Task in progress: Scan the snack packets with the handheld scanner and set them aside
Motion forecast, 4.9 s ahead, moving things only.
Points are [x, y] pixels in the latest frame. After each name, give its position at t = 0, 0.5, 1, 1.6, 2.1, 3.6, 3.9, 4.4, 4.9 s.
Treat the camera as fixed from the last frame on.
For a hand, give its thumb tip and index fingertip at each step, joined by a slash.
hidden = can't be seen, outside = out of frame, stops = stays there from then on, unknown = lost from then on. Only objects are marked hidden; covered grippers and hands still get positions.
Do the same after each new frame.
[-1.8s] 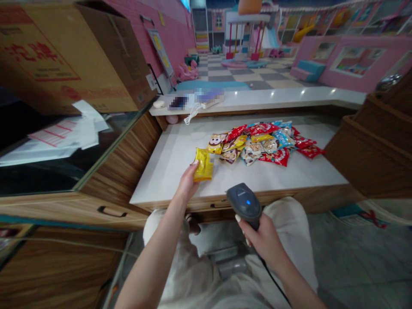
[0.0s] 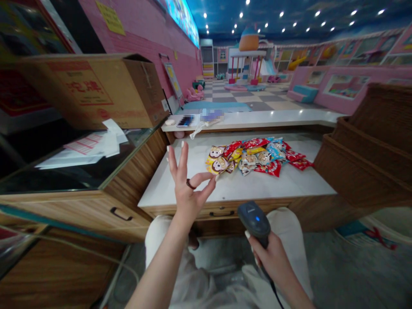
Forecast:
gray handheld barcode scanner: [255, 221] [256, 221] [258, 218] [258, 218] [247, 209] [248, 206] [250, 206] [248, 207] [240, 208]
yellow snack packet: [218, 166] [218, 166] [218, 166] [215, 164] [213, 177] [177, 159] stops
yellow snack packet: [216, 153] [216, 153] [216, 153] [216, 153] [216, 153] [216, 153] [216, 154] [209, 161] [210, 177]
left hand: [219, 175]/[209, 173] [202, 175]/[209, 184] [214, 169]/[216, 163] [216, 169]/[211, 162] [214, 176]/[212, 174] [188, 163]/[179, 153] [217, 169]/[217, 151] [209, 166]/[208, 157] [209, 176]/[209, 173]
right hand: [244, 233]/[252, 244] [246, 233]/[256, 245] [250, 230]/[256, 239] [250, 230]/[256, 239] [240, 223]/[244, 228] [240, 218]/[244, 226] [242, 218]/[248, 226] [241, 219]/[246, 227] [233, 222]/[238, 228]

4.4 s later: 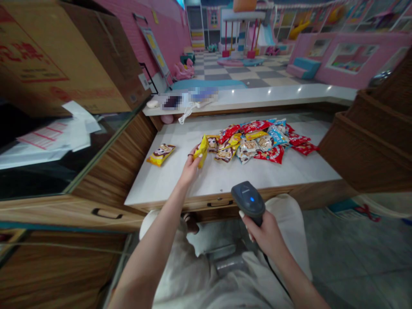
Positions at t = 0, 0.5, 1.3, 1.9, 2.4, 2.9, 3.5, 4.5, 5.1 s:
gray handheld barcode scanner: [248, 201] [241, 203] [239, 203] [243, 202] [249, 200] [245, 202] [238, 204] [228, 202] [237, 201]
yellow snack packet: [202, 151] [201, 174] [193, 171] [149, 149] [144, 154] stops
yellow snack packet: [212, 142] [212, 142] [212, 142] [212, 142] [213, 141] [195, 152] [209, 171] [208, 173] [150, 146]
left hand: [202, 156]/[201, 145] [203, 168]/[204, 164] [196, 163]/[198, 161] [171, 156]/[153, 144] [214, 154]/[217, 140] [194, 156]/[192, 149] [204, 165]/[205, 167] [203, 166]/[204, 170] [166, 160]/[157, 146]
right hand: [241, 214]/[246, 222] [233, 219]/[239, 224] [232, 219]/[238, 226] [236, 216]/[241, 223] [240, 211]/[246, 222] [237, 215]/[241, 222] [232, 220]/[237, 226] [224, 217]/[228, 220] [230, 215]/[234, 221]

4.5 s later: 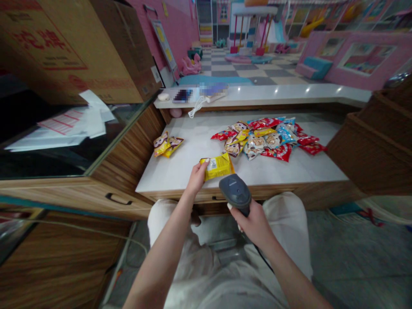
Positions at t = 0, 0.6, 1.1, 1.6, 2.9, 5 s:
gray handheld barcode scanner: [236, 193] [244, 194] [247, 191] [252, 191] [240, 190] [244, 189]
yellow snack packet: [217, 166] [161, 136] [167, 132] stops
red snack packet: [223, 135] [223, 135] [223, 135] [215, 131] [215, 166] [171, 145]
left hand: [211, 159]/[212, 163] [175, 151]/[166, 138] [205, 146]/[203, 126] [217, 135]/[215, 132] [214, 159]/[213, 164] [179, 152]/[168, 140]
right hand: [232, 207]/[235, 211] [236, 206]/[240, 212] [240, 203]/[242, 209] [245, 204]/[248, 211] [234, 203]/[239, 210] [237, 201]/[242, 209]

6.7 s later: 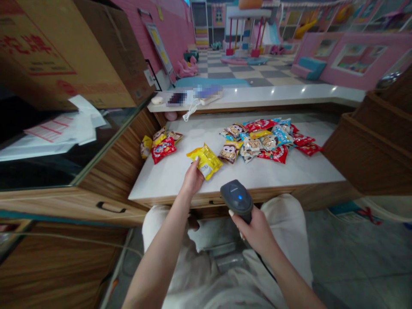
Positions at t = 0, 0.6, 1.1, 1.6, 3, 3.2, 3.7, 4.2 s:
yellow snack packet: [205, 160] [208, 162] [201, 159] [159, 143] [160, 148] stops
yellow snack packet: [230, 152] [230, 152] [230, 152] [230, 152] [219, 160] stops
left hand: [200, 155]/[206, 155] [204, 156]/[207, 157] [197, 153]/[198, 155] [167, 151]/[156, 141] [211, 157]/[215, 155] [211, 157]/[215, 156] stops
right hand: [231, 213]/[236, 218] [225, 214]/[228, 220] [230, 216]/[233, 219] [229, 213]/[232, 218] [238, 213]/[241, 219] [235, 213]/[240, 218] stops

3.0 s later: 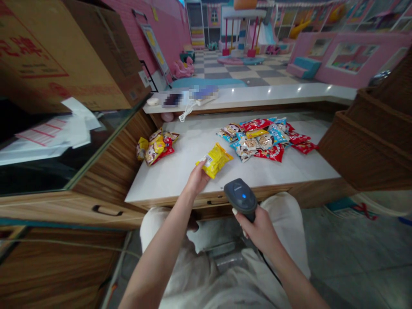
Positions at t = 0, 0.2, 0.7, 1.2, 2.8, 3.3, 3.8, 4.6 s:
gray handheld barcode scanner: [241, 197] [237, 198] [235, 194] [236, 195] hidden hidden hidden [232, 192]
yellow snack packet: [216, 160] [218, 161] [219, 163] [218, 162] [147, 143] stops
yellow snack packet: [231, 130] [231, 130] [231, 130] [231, 130] [232, 129] [214, 136] [212, 155] [216, 158]
left hand: [207, 157]/[212, 155] [208, 157]/[212, 157] [210, 160]/[213, 158] [209, 160]/[212, 158] [232, 139]/[232, 126] [210, 141]/[210, 138] [199, 158]/[208, 157] [203, 159]/[211, 160]

